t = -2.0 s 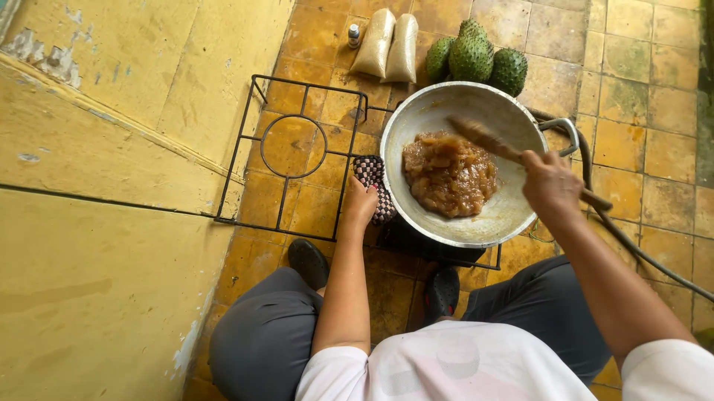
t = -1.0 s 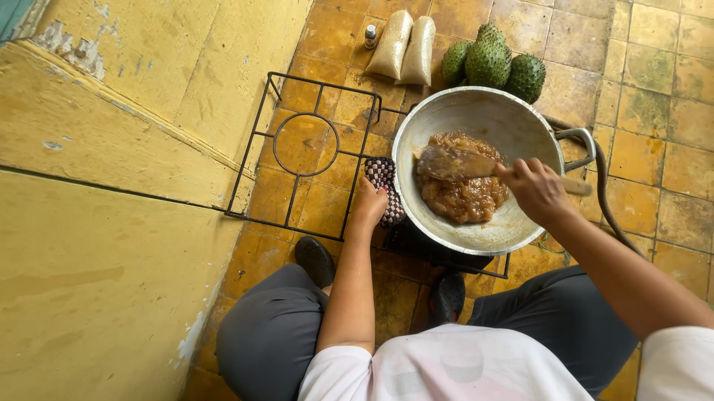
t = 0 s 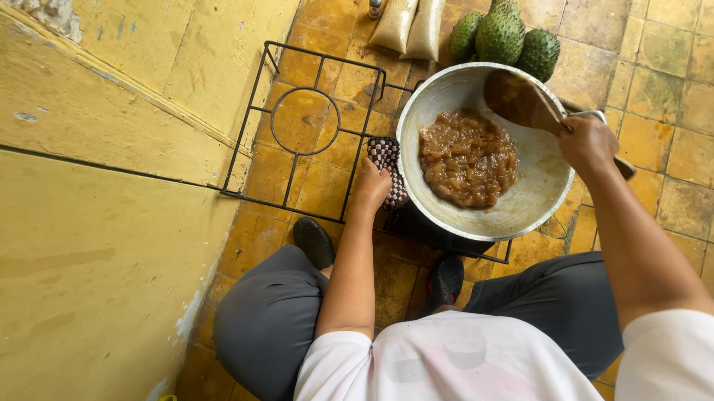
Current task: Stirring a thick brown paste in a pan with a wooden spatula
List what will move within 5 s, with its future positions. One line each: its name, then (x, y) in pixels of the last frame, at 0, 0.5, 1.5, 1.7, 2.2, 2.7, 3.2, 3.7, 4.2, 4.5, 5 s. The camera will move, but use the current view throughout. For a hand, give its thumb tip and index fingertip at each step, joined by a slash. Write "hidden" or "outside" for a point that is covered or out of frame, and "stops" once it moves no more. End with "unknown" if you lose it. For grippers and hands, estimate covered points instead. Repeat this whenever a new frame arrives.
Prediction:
wooden spatula: (549, 118) (548, 123) (598, 170) (547, 172) (593, 169) (489, 210) (509, 182) (543, 190) (504, 173) (531, 173) (528, 206)
checkered pot holder: (387, 170) (388, 169) (387, 168) (387, 168) (385, 167) (389, 166) (388, 167) (373, 169) (370, 167) (354, 190) (398, 164)
left hand: (384, 172)/(371, 163) (384, 170)/(374, 165) (383, 168)/(369, 159) (383, 170)/(368, 158) (380, 168)/(367, 158) (386, 171)/(374, 161) (385, 170)/(372, 160) (372, 173)/(355, 164) (365, 173)/(350, 162) (349, 200)/(333, 171) (388, 173)/(381, 149)
right hand: (567, 134)/(558, 121) (559, 132)/(551, 123) (607, 181)/(612, 189) (547, 181)/(551, 185) (594, 183)/(610, 175) (483, 217)/(492, 217) (518, 173)/(494, 177) (547, 195)/(519, 200) (523, 199)/(526, 200) (562, 185)/(564, 193) (576, 217)/(560, 220)

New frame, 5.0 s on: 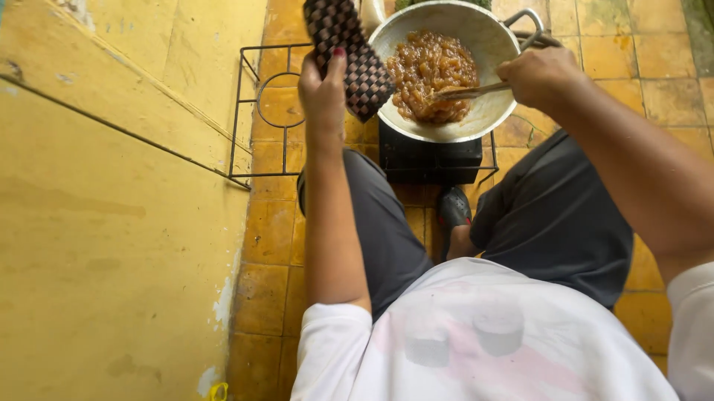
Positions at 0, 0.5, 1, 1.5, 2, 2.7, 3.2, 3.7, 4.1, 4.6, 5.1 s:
wooden spatula: (485, 89) (476, 112) (475, 109) (470, 120) (465, 89) (471, 97) (472, 97) (468, 99) (471, 98) (474, 103) (472, 104)
checkered pot holder: (349, 56) (393, 52) (343, 108) (356, 119) (359, 112) (367, 115) (364, 115) (412, 171) (419, 177) (417, 187) (366, 169)
left hand: (341, 58)/(335, 53) (378, 41)/(375, 41) (342, 108)/(340, 118) (356, 123)/(352, 128) (361, 120)/(352, 123) (372, 122)/(355, 119) (366, 123)/(348, 120) (410, 177)/(408, 174) (422, 182)/(426, 174) (418, 194)/(421, 186) (359, 169)/(358, 171)
right hand: (527, 79)/(517, 91) (513, 108)/(509, 114) (506, 108)/(504, 122) (496, 141)/(492, 141) (502, 100)/(502, 107) (488, 120)/(490, 121) (492, 119)/(498, 122) (491, 119)/(492, 118) (491, 119)/(491, 118) (498, 123)/(498, 122) (499, 124)/(498, 126)

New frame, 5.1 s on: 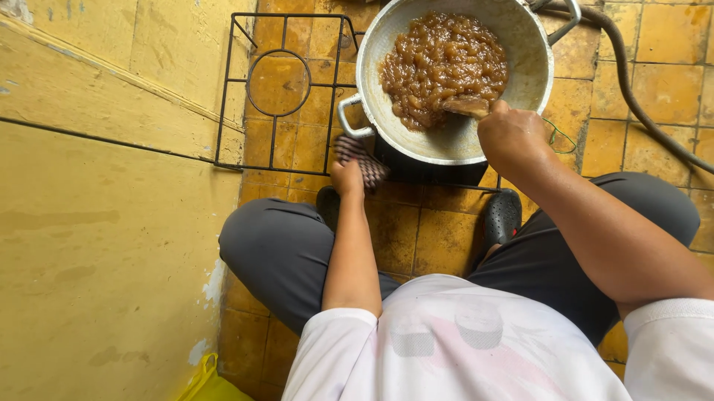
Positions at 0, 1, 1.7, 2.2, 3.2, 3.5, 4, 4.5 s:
wooden spatula: (477, 110) (477, 110) (478, 113) (489, 119) (482, 110) (473, 78) (465, 75) (466, 94)
checkered pot holder: (360, 162) (329, 129) (320, 121) (348, 108) (359, 106) stops
left hand: (352, 162)/(352, 163) (322, 131)/(323, 134) (318, 124)/(319, 129) (347, 111)/(348, 120) (361, 115)/(351, 115) (360, 116)/(350, 110) (364, 122)/(352, 108) (365, 121)/(355, 109)
right hand: (504, 138)/(504, 139) (501, 141)/(501, 142) (510, 140)/(509, 140) (530, 133)/(525, 139) (516, 128)/(517, 132) (494, 106)/(500, 107) (494, 105)/(495, 106) (502, 109)/(506, 113)

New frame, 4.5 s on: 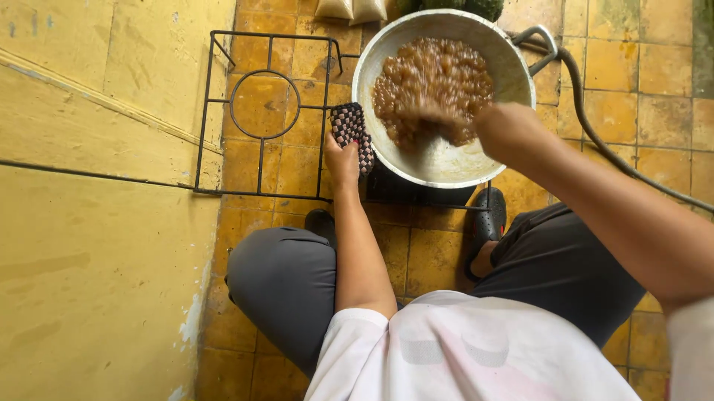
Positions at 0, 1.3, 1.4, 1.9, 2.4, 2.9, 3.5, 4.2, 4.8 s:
wooden spatula: (457, 120) (459, 104) (468, 128) (466, 143) (485, 150) (486, 136) (475, 102) (491, 143) (469, 105)
right hand: (493, 136)/(496, 139) (486, 135)/(491, 137) (503, 149)/(506, 156) (504, 161)/(504, 160) (508, 174)/(508, 176) (506, 159)/(509, 158) (503, 129)/(511, 128) (518, 160)/(521, 160) (492, 135)/(495, 136)

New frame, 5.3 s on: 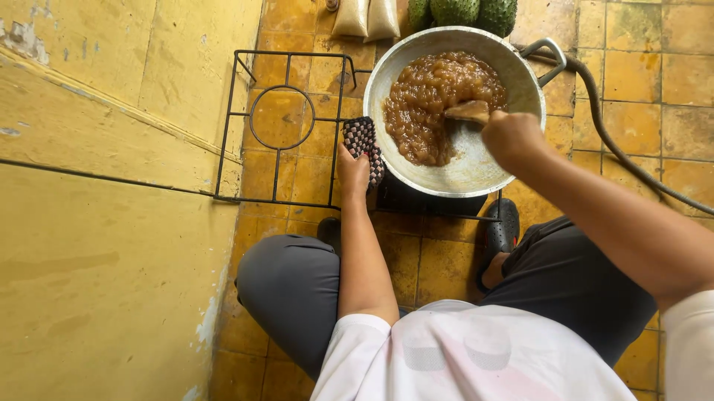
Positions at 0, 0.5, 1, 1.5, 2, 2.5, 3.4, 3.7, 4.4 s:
wooden spatula: (477, 114) (486, 129) (492, 140) (492, 146) (474, 146) (471, 157) (468, 163) (448, 120) (453, 160)
right hand: (501, 142)/(505, 146) (518, 147)/(521, 150) (523, 148)/(526, 151) (536, 154)/(538, 162) (513, 162)/(514, 167) (506, 174)/(512, 176) (507, 174)/(509, 175) (467, 146)/(474, 149) (482, 172)/(486, 178)

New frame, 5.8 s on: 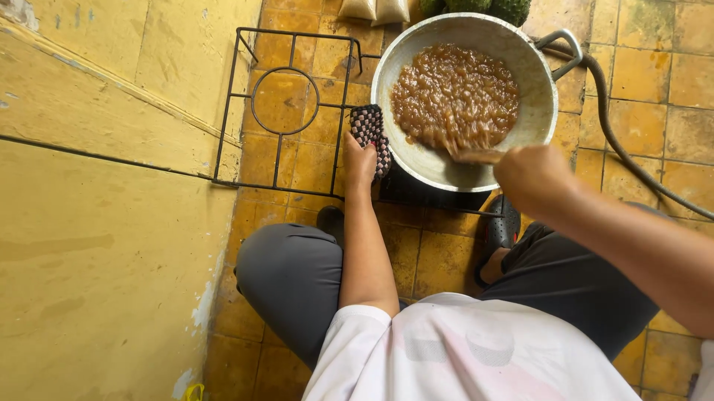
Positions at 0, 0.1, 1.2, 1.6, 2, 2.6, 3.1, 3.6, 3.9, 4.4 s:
wooden spatula: (489, 157) (481, 127) (502, 114) (495, 103) (503, 129) (506, 114) (487, 117) (497, 127) (481, 113) (477, 112)
right hand: (519, 180)/(527, 177) (498, 159)/(507, 160) (527, 133)/(534, 135) (518, 137)/(524, 133) (527, 152)/(528, 148) (539, 134)/(542, 142) (521, 140)/(521, 145) (526, 151)/(531, 158) (499, 145)/(504, 148) (500, 144)/(503, 145)

